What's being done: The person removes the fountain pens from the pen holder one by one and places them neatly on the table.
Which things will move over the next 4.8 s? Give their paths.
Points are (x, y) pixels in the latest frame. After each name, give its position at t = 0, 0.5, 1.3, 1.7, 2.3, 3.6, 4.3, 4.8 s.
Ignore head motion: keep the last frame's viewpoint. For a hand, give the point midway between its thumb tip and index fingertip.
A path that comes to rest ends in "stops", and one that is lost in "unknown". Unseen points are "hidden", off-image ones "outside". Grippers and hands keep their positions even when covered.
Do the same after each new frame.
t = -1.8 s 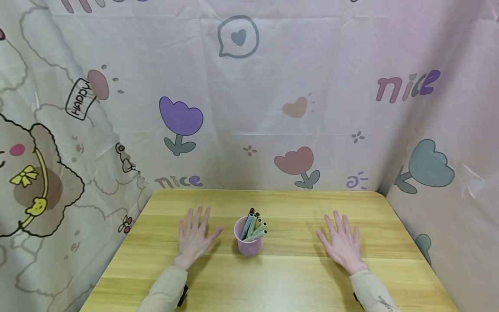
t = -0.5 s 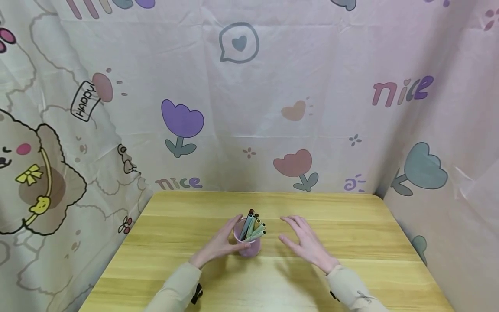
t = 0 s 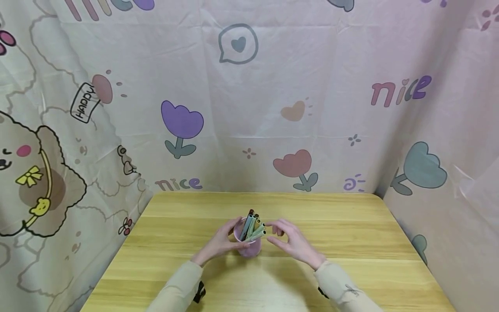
pale green fountain pen: (254, 237) (255, 237) (255, 236) (260, 231) (277, 222) (294, 239) (293, 249) (292, 249)
right hand: (262, 234) (257, 237) (261, 233) (268, 226) (284, 213) (292, 231) (287, 241) (285, 241)

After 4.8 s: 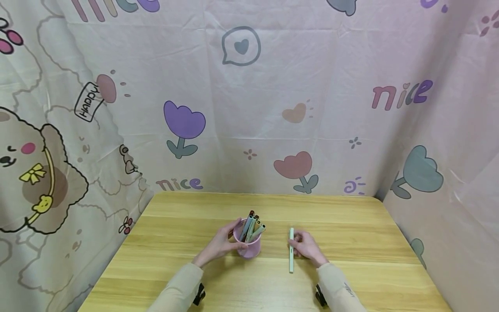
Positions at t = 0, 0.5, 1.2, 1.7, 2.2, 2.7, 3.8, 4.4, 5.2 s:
right hand: (285, 242) (285, 243) (285, 242) (285, 242) (285, 242) (286, 241) (268, 233) (259, 233) (255, 235)

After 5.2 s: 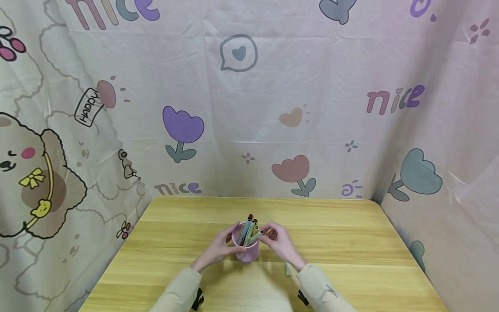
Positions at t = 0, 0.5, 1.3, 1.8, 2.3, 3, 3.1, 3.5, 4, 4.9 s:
pale green fountain pen: (253, 238) (253, 238) (257, 232) (268, 223) (280, 218) (294, 224) (296, 228) (304, 236) (303, 243) (300, 252)
right hand: (254, 238) (255, 237) (262, 224) (274, 218) (287, 210) (291, 218) (292, 220) (297, 222) (298, 231) (295, 246)

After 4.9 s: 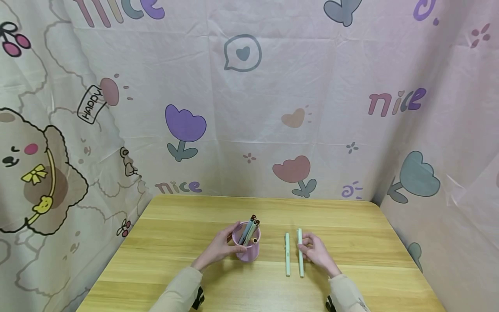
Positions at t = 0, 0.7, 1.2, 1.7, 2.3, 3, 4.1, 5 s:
right hand: (296, 246) (293, 249) (292, 249) (292, 249) (292, 250) (292, 249) (293, 247) (262, 245)

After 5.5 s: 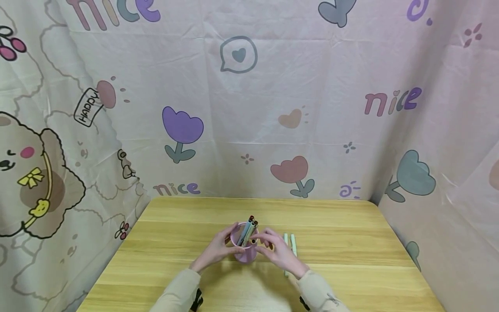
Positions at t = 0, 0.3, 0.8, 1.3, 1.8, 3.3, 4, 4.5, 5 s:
yellow fountain pen: (250, 244) (250, 244) (251, 243) (252, 240) (255, 238) (272, 226) (292, 220) (294, 226) (301, 227)
right hand: (248, 247) (247, 246) (245, 246) (247, 242) (252, 236) (276, 224) (291, 219) (296, 220) (298, 225)

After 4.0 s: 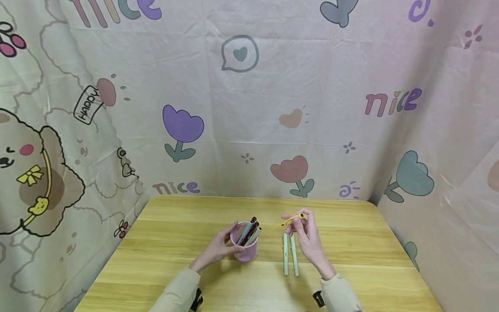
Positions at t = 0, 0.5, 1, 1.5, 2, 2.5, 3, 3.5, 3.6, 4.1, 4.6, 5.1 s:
yellow fountain pen: (292, 219) (294, 226) (301, 227) (307, 236) (307, 243) (307, 250) (306, 253) (305, 254) stops
right hand: (292, 218) (296, 219) (298, 225) (301, 226) (302, 234) (302, 243) (301, 248) (299, 249) stops

